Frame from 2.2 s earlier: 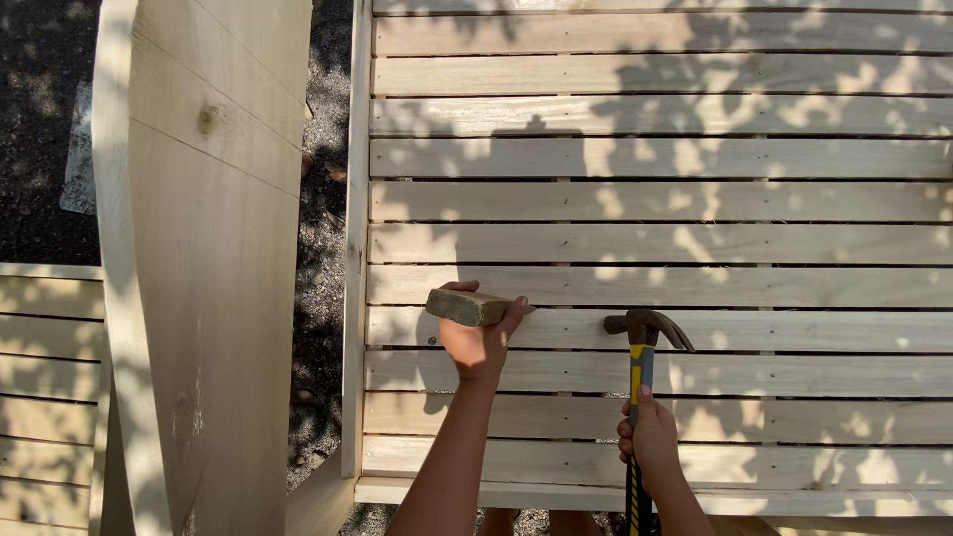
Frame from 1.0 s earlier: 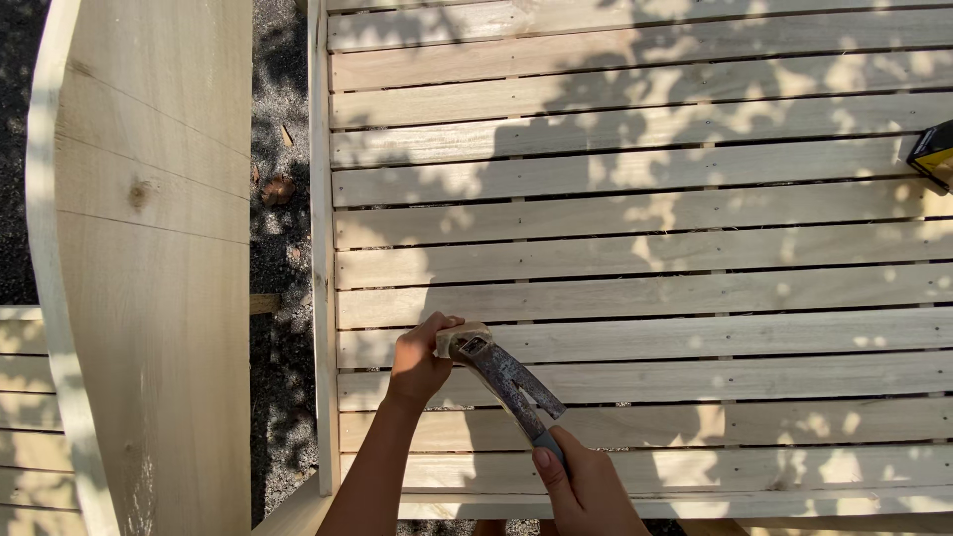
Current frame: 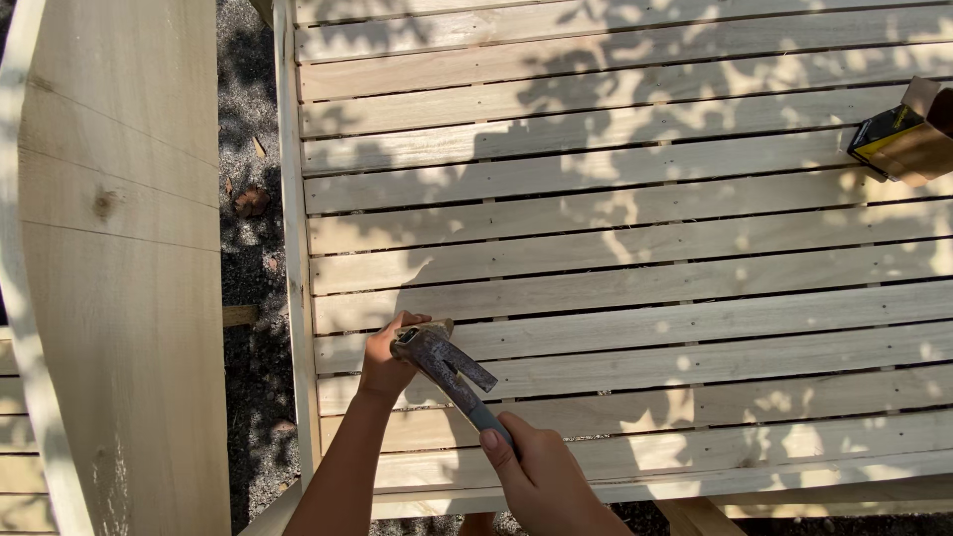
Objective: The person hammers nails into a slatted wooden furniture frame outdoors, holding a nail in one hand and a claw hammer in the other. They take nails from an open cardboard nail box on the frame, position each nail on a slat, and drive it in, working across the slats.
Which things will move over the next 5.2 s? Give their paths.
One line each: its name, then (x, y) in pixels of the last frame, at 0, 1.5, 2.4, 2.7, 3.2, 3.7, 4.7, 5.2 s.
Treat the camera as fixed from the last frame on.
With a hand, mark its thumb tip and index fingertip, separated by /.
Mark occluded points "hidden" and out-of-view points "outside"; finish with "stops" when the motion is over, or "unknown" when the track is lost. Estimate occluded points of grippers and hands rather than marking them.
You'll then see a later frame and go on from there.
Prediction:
claw hammer with yellow, grey and black handle: (476, 409) (539, 320) (583, 358) (574, 358) (528, 321) (441, 373) (557, 334) (547, 301)
tapered wooden wedge block: (427, 329) (425, 317) (334, 332) (392, 296) (413, 316) (405, 297) (408, 296) (414, 294)
left hand: (436, 339)/(430, 317) (432, 318)/(417, 314) (351, 320)/(322, 314) (427, 279)/(384, 271) (458, 296)/(403, 289) (445, 288)/(396, 278) (445, 282)/(406, 275) (448, 281)/(409, 276)
right hand: (488, 432)/(501, 460) (537, 329)/(546, 355) (586, 351)/(572, 384) (578, 356)/(562, 386) (532, 338)/(524, 367) (452, 396)/(473, 409) (542, 336)/(544, 341) (526, 297)/(535, 306)

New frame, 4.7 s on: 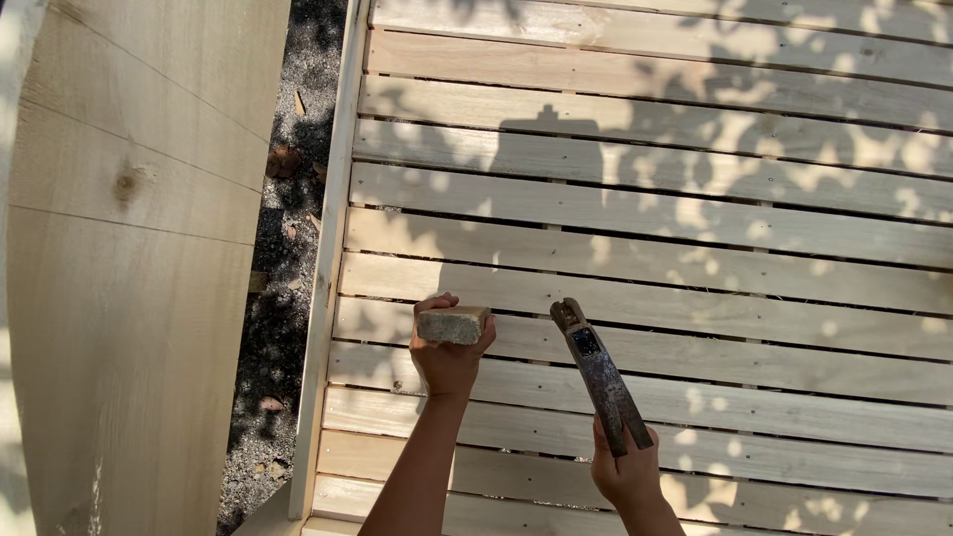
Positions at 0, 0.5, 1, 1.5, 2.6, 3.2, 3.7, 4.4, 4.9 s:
claw hammer with yellow, grey and black handle: (609, 402) (606, 363) (585, 356) (588, 350) (586, 378) (539, 434) (541, 418) (620, 396) (598, 336)
tapered wooden wedge block: (451, 325) (456, 321) (460, 323) (463, 318) (410, 277) (484, 287) (494, 288) (488, 290) (499, 289)
left hand: (495, 316)/(454, 300) (496, 314)/(454, 300) (497, 316)/(455, 301) (502, 315)/(460, 299) (450, 279)/(405, 254) (524, 281)/(482, 258) (527, 279)/(491, 261) (526, 282)/(486, 261) (530, 289)/(489, 262)
right hand: (594, 402)/(591, 404) (586, 357)/(588, 362) (588, 355)/(588, 379) (585, 359)/(584, 394) (604, 361)/(570, 391) (557, 441)/(559, 434) (555, 441)/(557, 431) (611, 413)/(593, 432) (579, 348)/(583, 361)

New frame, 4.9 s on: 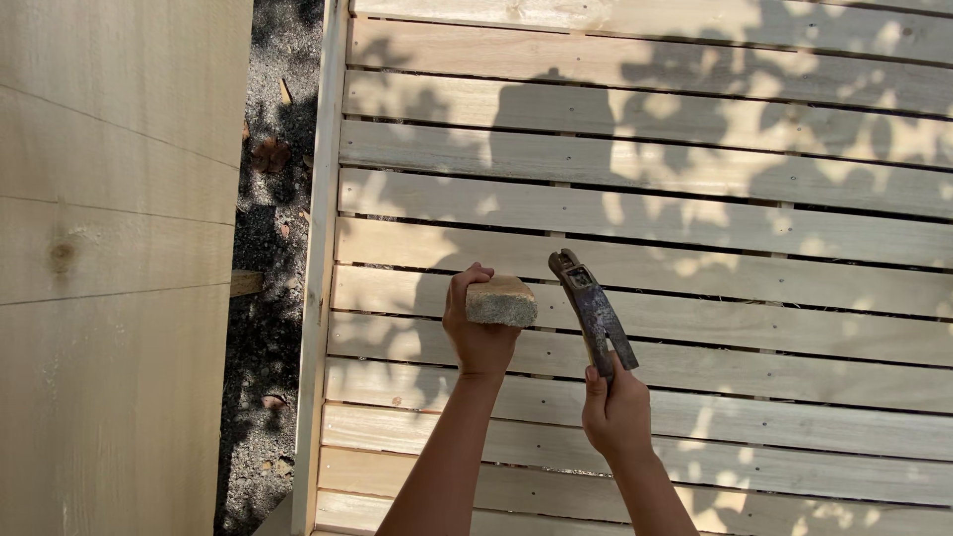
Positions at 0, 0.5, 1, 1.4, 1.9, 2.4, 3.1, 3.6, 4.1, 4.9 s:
claw hammer with yellow, grey and black handle: (605, 345) (609, 329) (582, 325) (592, 324) (580, 323) (619, 466) outside outside outside outside
tapered wooden wedge block: (500, 301) (496, 296) (486, 291) (475, 294) (428, 291) (407, 359) outside outside outside outside
left hand: (533, 299)/(488, 273) (533, 293)/(484, 267) (527, 294)/(482, 269) (517, 285)/(475, 268) (476, 283)/(432, 256) (462, 357)/(415, 313) outside outside outside/(348, 533) outside
right hand: (584, 360)/(589, 370) (598, 328)/(594, 349) (584, 318)/(582, 345) (582, 326)/(576, 349) (577, 307)/(564, 345) (575, 457)/(580, 470) outside outside outside outside

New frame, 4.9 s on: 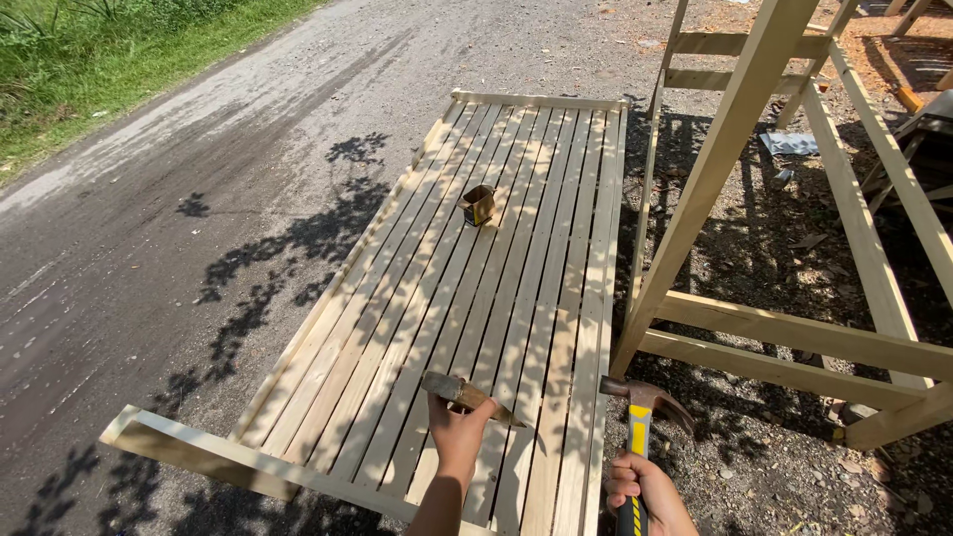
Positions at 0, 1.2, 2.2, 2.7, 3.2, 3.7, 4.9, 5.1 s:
claw hammer with yellow, grey and black handle: (637, 447) (454, 455) (395, 417) (252, 393) (178, 360) (181, 309) (333, 209) (351, 181)
tapered wooden wedge block: (469, 398) (397, 398) (324, 378) (188, 368) (119, 374) (130, 305) (323, 176) (350, 156)
left hand: (491, 399)/(457, 378) (410, 388)/(399, 386) (327, 361)/(313, 360) (166, 351)/(159, 345) (102, 355)/(96, 344) (116, 290)/(110, 280) (320, 162)/(326, 157) (349, 137)/(352, 135)
right hand: (612, 452)/(618, 451) (433, 460)/(441, 470) (386, 395)/(385, 406) (253, 366)/(248, 374) (183, 334)/(177, 340) (191, 293)/(185, 299) (342, 205)/(341, 199) (366, 173)/(360, 176)

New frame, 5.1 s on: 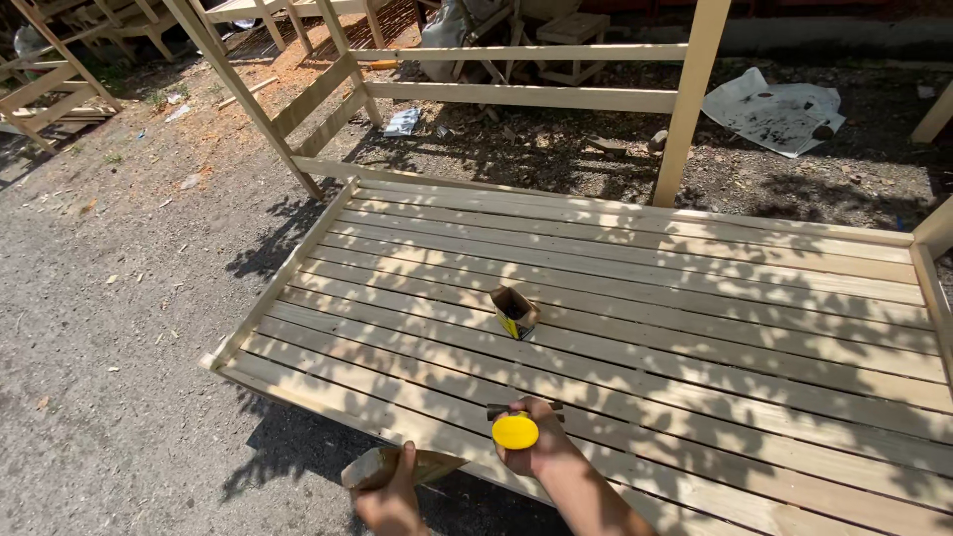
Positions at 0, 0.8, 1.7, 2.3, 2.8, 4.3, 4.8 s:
claw hammer with yellow, grey and black handle: (520, 421) (590, 379) (719, 375) (804, 302) (801, 302) (785, 368) (780, 397)
tapered wooden wedge block: (399, 467) (524, 357) (670, 338) stops
left hand: (404, 434)/(376, 444) (540, 335)/(504, 326) (695, 315)/(679, 297) (675, 301)/(680, 286) (671, 307)/(676, 292) stops
right hand: (510, 391)/(516, 402) (560, 400)/(568, 385) (698, 374)/(698, 387) (777, 310)/(779, 321) (779, 308)/(786, 320) (773, 367)/(778, 379) (767, 395)/(774, 409)

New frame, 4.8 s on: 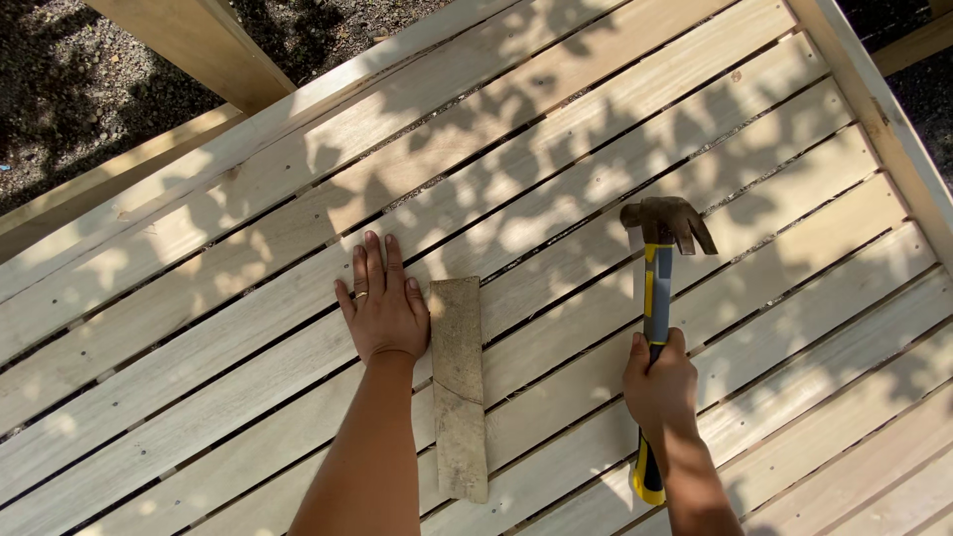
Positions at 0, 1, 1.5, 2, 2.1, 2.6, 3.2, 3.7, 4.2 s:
claw hammer with yellow, grey and black handle: (657, 317) (790, 366) (741, 396) (767, 460) (729, 456) (751, 493) (586, 471) (494, 379) (451, 321)
tapered wooden wedge block: (459, 387) (459, 387) (459, 387) (459, 387) (459, 387) (529, 446) (368, 461) (335, 450) (295, 376)
left hand: (409, 278)/(390, 232) (523, 300)/(518, 249) (560, 337)/(539, 284) (550, 362)/(529, 307) (524, 377)/(491, 326) (535, 462)/(472, 429) (414, 480)/(348, 460) (393, 474)/(330, 443) (371, 399)/(284, 377)
right hand: (642, 331)/(658, 340) (756, 404)/(742, 412) (713, 425)/(711, 431) (734, 478)/(736, 486) (713, 472)/(719, 481) (727, 514)/(717, 526) (573, 520)/(578, 524) (486, 432)/(501, 436) (437, 372)/(463, 373)

